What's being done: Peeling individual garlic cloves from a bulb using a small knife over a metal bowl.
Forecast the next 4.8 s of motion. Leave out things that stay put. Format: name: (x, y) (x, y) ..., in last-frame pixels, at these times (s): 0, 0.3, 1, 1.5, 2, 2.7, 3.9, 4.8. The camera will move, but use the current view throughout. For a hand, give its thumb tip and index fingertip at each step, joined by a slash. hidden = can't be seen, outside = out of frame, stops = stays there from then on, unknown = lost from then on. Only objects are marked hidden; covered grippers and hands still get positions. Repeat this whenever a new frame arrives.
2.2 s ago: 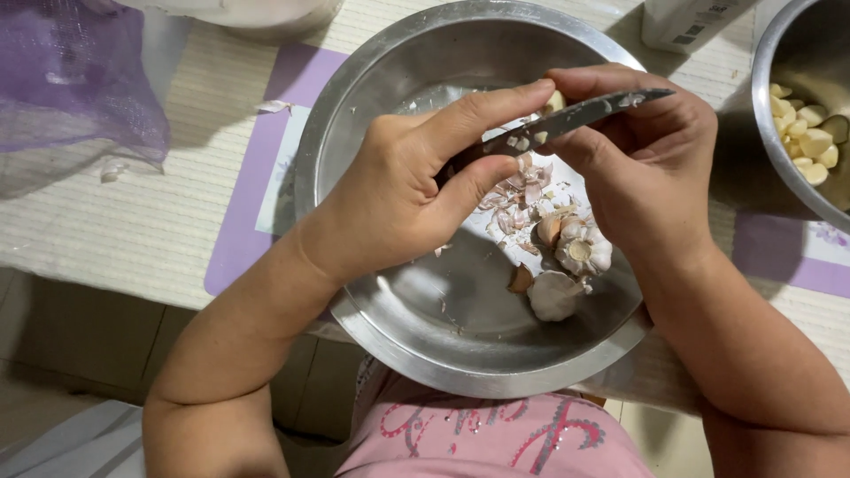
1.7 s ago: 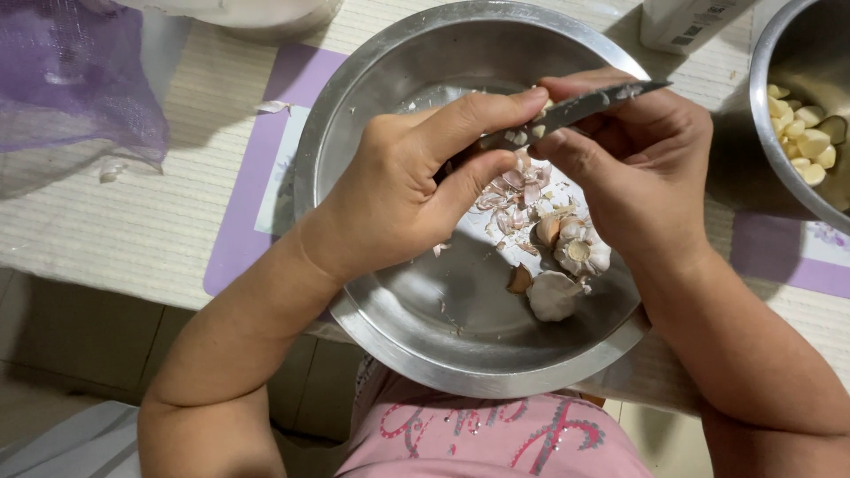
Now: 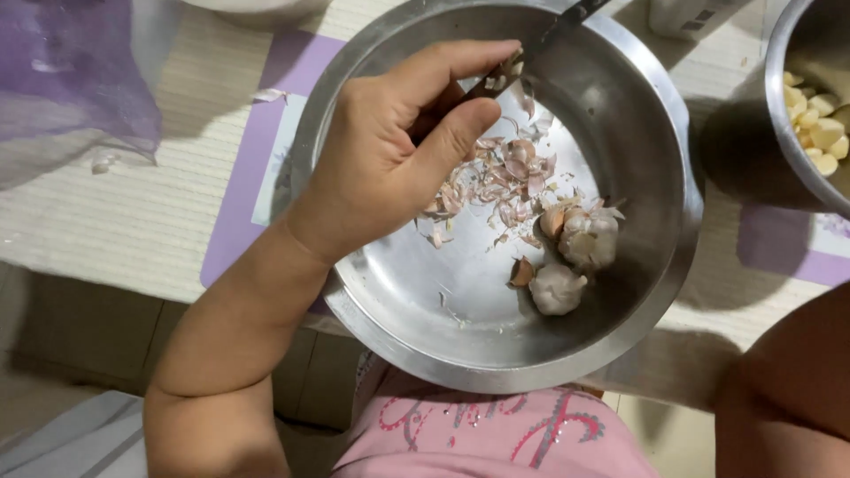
small paring knife: (511, 69) (520, 76) (521, 66) (564, 121) (564, 122) (554, 109) (566, 135) (545, 57)
plump garlic clove: (552, 219) (552, 219) (539, 145) (554, 102) (558, 106) (550, 96) (572, 77) (562, 94)
left hand: (493, 110)/(512, 54) (495, 112)/(496, 74) (498, 116)/(495, 66) (528, 164)/(550, 81) (530, 164)/(556, 87) (526, 146)/(550, 95) (534, 167)/(557, 76) (505, 118)/(529, 35)

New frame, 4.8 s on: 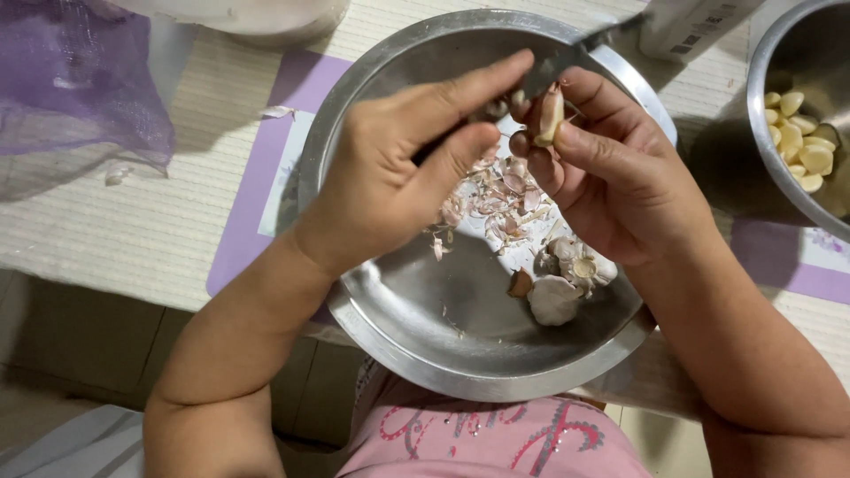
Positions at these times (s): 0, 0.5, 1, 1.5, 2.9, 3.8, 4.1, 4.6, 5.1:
small paring knife: (534, 82) (549, 130) (546, 117) (535, 107) (539, 121) (481, 56) (519, 101) (549, 137) (551, 136)
plump garlic clove: (550, 116) (570, 104) (568, 108) (565, 104) (567, 101) (566, 116) (571, 98) (571, 102) (565, 107)
left hand: (498, 138)/(519, 62) (520, 169)/(549, 93) (513, 156)/(547, 91) (506, 143)/(541, 81) (510, 156)/(550, 93) (469, 99)/(484, 24) (500, 139)/(524, 72) (519, 172)/(546, 91) (517, 168)/(546, 90)
right hand: (560, 139)/(555, 76) (562, 138)/(581, 84) (568, 132)/(581, 82) (577, 120)/(577, 75) (581, 112)/(568, 60) (584, 137)/(583, 80) (586, 117)/(588, 65) (577, 123)/(566, 71) (572, 126)/(558, 74)

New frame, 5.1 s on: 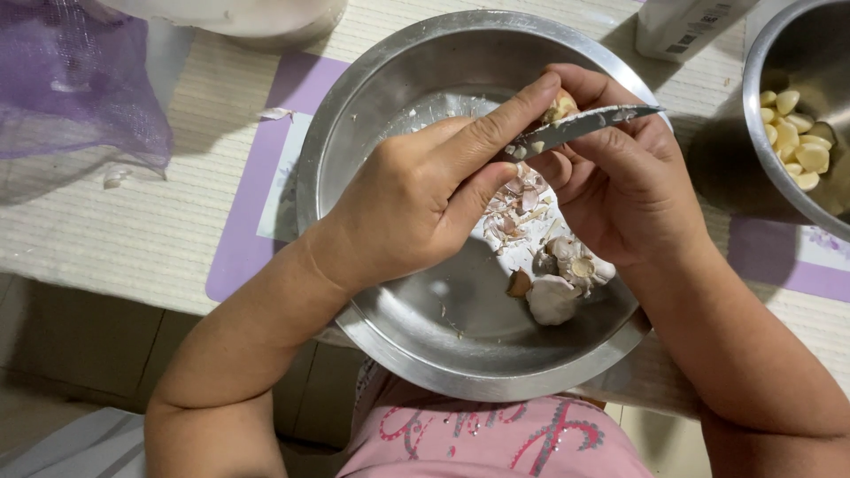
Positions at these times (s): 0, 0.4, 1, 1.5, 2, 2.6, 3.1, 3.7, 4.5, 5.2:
small paring knife: (546, 137) (547, 130) (543, 125) (540, 127) (535, 119) (547, 133) (481, 66) (514, 77) (544, 133) (484, 66)
plump garlic clove: (560, 108) (557, 108) (555, 109) (560, 103) (565, 106) (565, 114) (569, 109) (565, 90) (563, 98) (561, 102)
left hand: (513, 168)/(541, 91) (511, 164)/(541, 97) (508, 160)/(538, 97) (514, 164)/(540, 88) (505, 156)/(540, 85) (507, 161)/(542, 101) (465, 100)/(479, 21) (486, 124)/(513, 55) (504, 159)/(546, 105) (471, 103)/(491, 22)
right hand: (567, 127)/(553, 75) (561, 133)/(552, 85) (566, 131)/(555, 80) (570, 120)/(553, 70) (573, 120)/(561, 69) (560, 129)/(572, 100) (597, 133)/(591, 91) (600, 105)/(578, 51) (573, 120)/(559, 66) (582, 118)/(570, 70)

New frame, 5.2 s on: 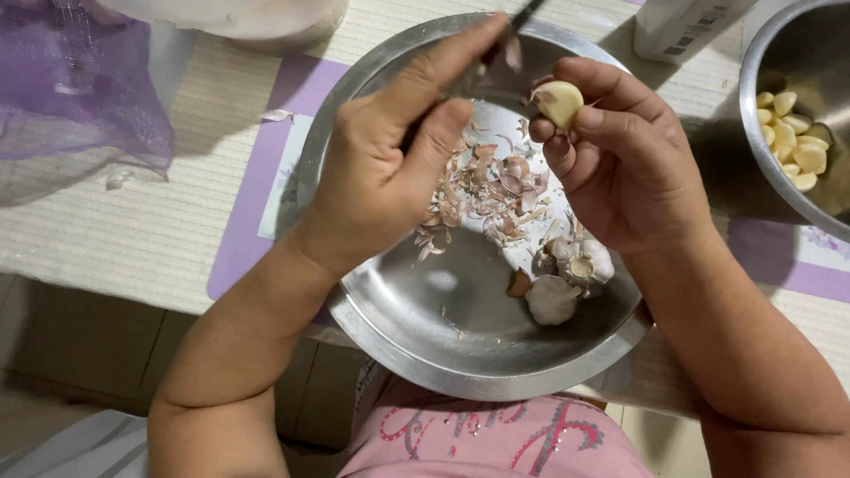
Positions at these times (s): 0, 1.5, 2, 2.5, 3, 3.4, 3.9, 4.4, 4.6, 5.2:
small paring knife: (481, 66) (512, 114) (526, 123) (510, 111) (500, 97) (495, 84) (532, 143) (538, 137) (544, 125) (532, 137)
plump garlic clove: (558, 102) (546, 110) (556, 116) (550, 106) (567, 97) (573, 84) (557, 90) (560, 93) (558, 93) (556, 100)
left hand: (469, 103)/(488, 24) (491, 145)/(530, 81) (497, 154)/(533, 86) (484, 142)/(525, 88) (481, 133)/(516, 67) (475, 125)/(500, 75) (508, 175)/(533, 83) (510, 168)/(543, 104) (489, 159)/(539, 108) (505, 171)/(534, 93)
right hand: (579, 118)/(567, 71) (555, 128)/(556, 85) (536, 142)/(580, 106) (550, 125)/(559, 80) (580, 100)/(571, 66) (595, 90)/(568, 44) (575, 104)/(562, 44) (571, 116)/(557, 62) (565, 116)/(555, 67) (569, 122)/(556, 61)

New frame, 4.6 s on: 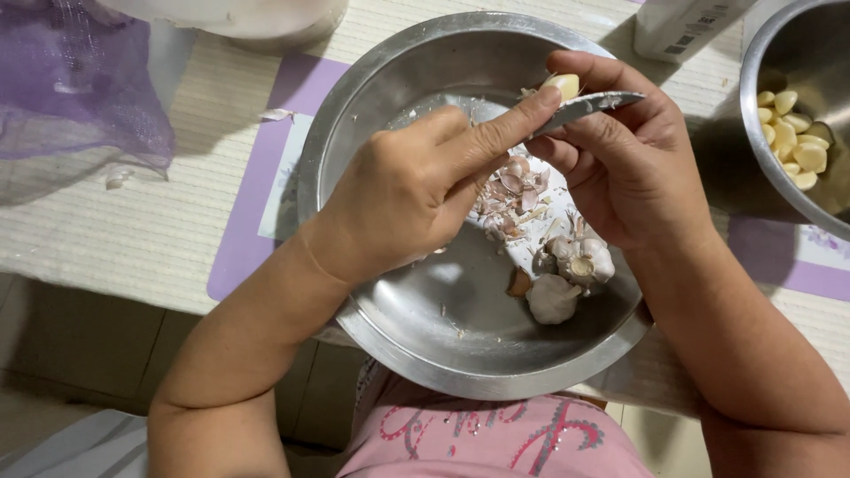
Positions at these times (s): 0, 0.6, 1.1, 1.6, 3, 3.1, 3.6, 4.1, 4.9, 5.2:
small paring knife: (547, 122) (535, 134) (507, 77) (536, 126) (496, 73) (500, 86) (489, 94) (479, 92) (440, 77) (424, 93)
plump garlic clove: (560, 90) (559, 97) (551, 107) (560, 98) (558, 103) (580, 100) hidden hidden hidden hidden
pile of garlic skins: (507, 199) (507, 199) (507, 199) (507, 199) (507, 199) (507, 199) (507, 199) (489, 193) (439, 220) (442, 213)
left hand: (492, 157)/(542, 105) (508, 168)/(538, 90) (486, 127)/(509, 57) (499, 160)/(541, 96) (472, 118)/(500, 42) (473, 122)/(496, 47) (475, 120)/(506, 74) (476, 115)/(487, 53) (450, 93)/(419, 114) (450, 94)/(427, 113)
right hand: (568, 113)/(558, 64) (572, 119)/(558, 58) (568, 118)/(560, 64) (563, 129)/(556, 65) (576, 116)/(553, 59) (616, 107)/(592, 53) (608, 157)/(580, 112) (541, 240)/(508, 154) (445, 207)/(432, 194) (475, 197)/(452, 159)

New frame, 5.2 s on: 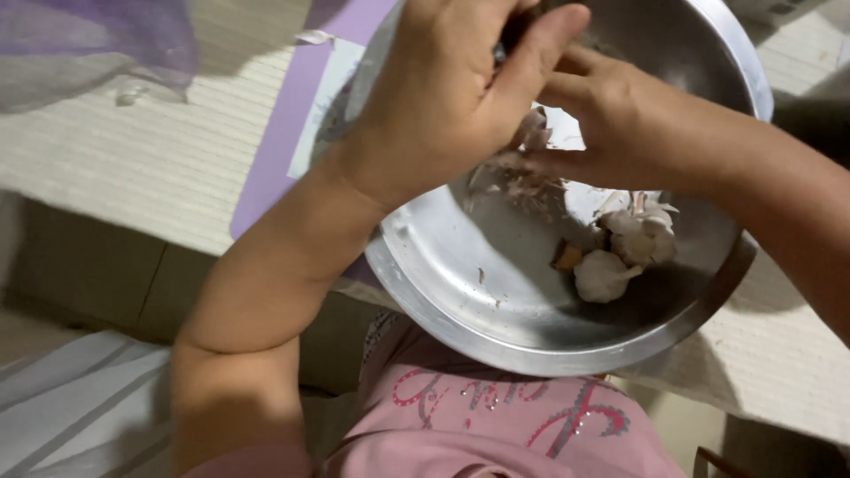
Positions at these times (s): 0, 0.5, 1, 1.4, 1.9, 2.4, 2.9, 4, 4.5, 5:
small paring knife: (534, 13) (598, 8) (652, 95) (655, 99) (652, 106) (664, 84) outside (663, 95) (663, 96) (657, 82)
small brown-skinned garlic clove: (567, 256) (617, 177) (701, 41) (679, 45) (660, 58) (669, 50) (668, 67) (684, 50) stops
pile of garlic skins: (523, 170) (571, 166) stops
left hand: (572, 16)/(528, 42) (586, 36)/(563, 14) (610, 129)/(683, 35) (604, 136)/(685, 52) (599, 134)/(673, 68) (615, 116)/(671, 65) (590, 38)/outside (576, 124)/(675, 68) (612, 131)/(696, 41) (601, 120)/(687, 34)
right hand: (531, 157)/(514, 109) (555, 244)/(550, 238) (714, 54)/outside (684, 65)/(661, 7) (648, 96)/(643, 22) (672, 86)/(652, 9) (677, 83)/(658, 20) (672, 81)/(671, 31) (690, 65)/(675, 19) (693, 80)/(675, 15)

